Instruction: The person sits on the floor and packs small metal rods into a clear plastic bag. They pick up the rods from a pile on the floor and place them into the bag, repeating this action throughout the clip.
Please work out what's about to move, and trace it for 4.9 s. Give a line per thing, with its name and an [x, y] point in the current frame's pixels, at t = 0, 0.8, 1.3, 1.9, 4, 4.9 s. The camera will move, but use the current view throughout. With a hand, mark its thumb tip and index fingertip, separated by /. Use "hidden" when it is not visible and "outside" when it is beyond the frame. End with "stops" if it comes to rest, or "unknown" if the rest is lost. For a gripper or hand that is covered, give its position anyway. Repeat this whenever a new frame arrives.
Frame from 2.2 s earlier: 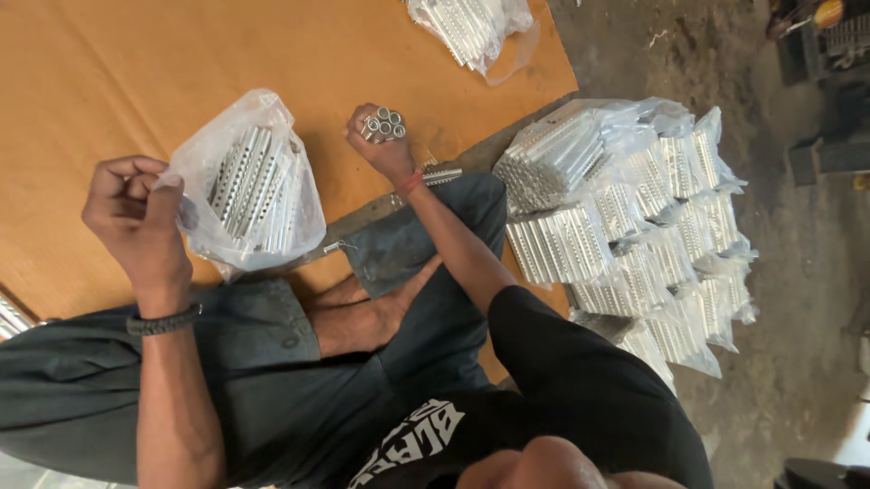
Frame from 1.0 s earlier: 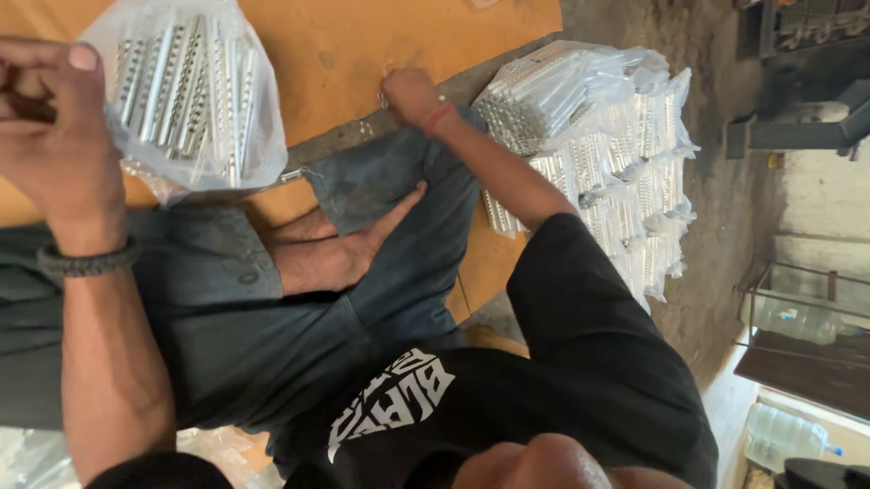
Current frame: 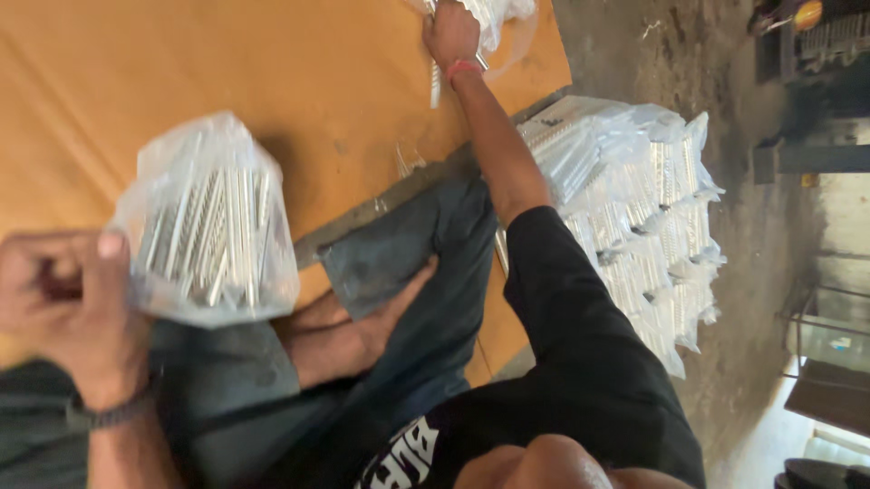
clear plastic bag of metal rods: [211, 224] [205, 245] [207, 239] [210, 216] [210, 215] [216, 241]
bunch of perforated metal rods: [451, 48] [371, 99] [375, 106] [437, 31] outside [421, 80]
left hand: [107, 236]/[92, 267] [114, 236]/[99, 260] [115, 231]/[105, 258] [126, 210]/[112, 224] [110, 237]/[99, 244] [123, 236]/[110, 250]
right hand: [416, 12]/[436, 11] [365, 106]/[375, 105] [335, 98]/[349, 107] [427, 26]/[443, 21] outside [395, 85]/[403, 77]

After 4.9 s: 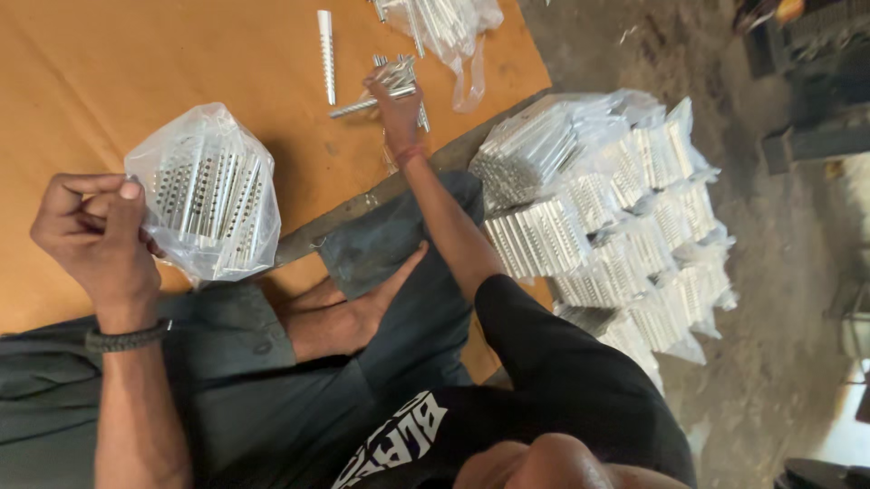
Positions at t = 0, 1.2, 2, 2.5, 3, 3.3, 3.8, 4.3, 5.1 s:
clear plastic bag of metal rods: [207, 194] [195, 189] [173, 202] [185, 212] [190, 201] [197, 195] [197, 179] [199, 188] [198, 191]
bunch of perforated metal rods: [394, 79] [336, 126] [273, 211] [192, 187] [198, 216] hidden hidden hidden hidden
bunch of perforated metal rods: hidden [393, 91] [393, 91] [393, 91] [393, 91] [393, 91] [386, 78] [324, 132] [320, 123]
perforated metal rod: [370, 102] [333, 131] [333, 131] [333, 131] [333, 131] [333, 131] [333, 131] hidden hidden
left hand: [130, 183]/[119, 195] [130, 187]/[94, 177] [161, 245]/[134, 176] [145, 242]/[101, 165] [162, 254]/[133, 171] [169, 247]/[111, 150] [181, 228]/[107, 121] [171, 229]/[103, 133] [182, 229]/[106, 143]
right hand: [366, 79]/[373, 71] [292, 130]/[306, 125] [195, 226]/[214, 205] [166, 247]/[166, 230] [217, 205]/[168, 183] [261, 222]/[197, 184] [375, 85]/[379, 72] [321, 139]/[318, 126] [298, 134]/[301, 121]

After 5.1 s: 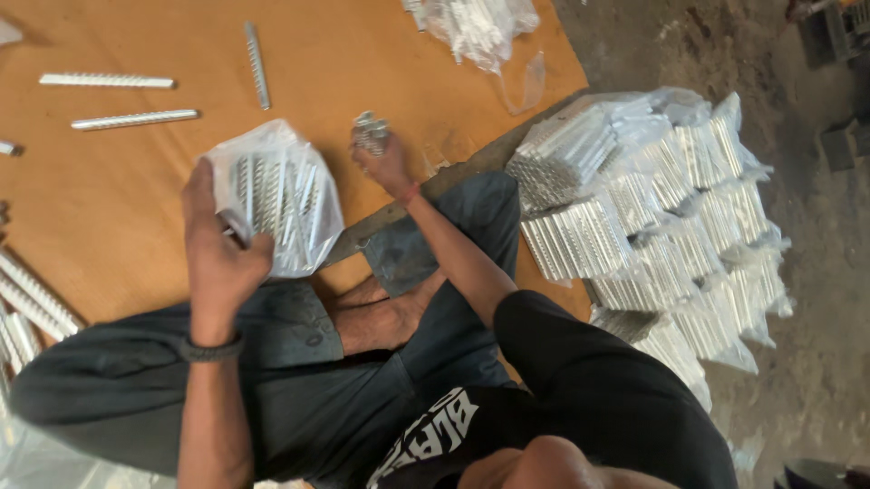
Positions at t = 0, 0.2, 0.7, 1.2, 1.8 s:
clear plastic bag of metal rods: [276, 198] [269, 200] [260, 214] [261, 219] [265, 212]
bunch of perforated metal rods: [371, 134] [382, 136] [272, 206] [267, 214] hidden
left hand: [262, 232]/[206, 160] [255, 235]/[195, 164] [265, 261]/[220, 174] [262, 266]/[209, 174] [248, 250]/[196, 168]
right hand: [352, 145]/[355, 133] [351, 143]/[364, 130] [292, 200]/[257, 182] [272, 235]/[242, 190] [317, 243]/[294, 218]

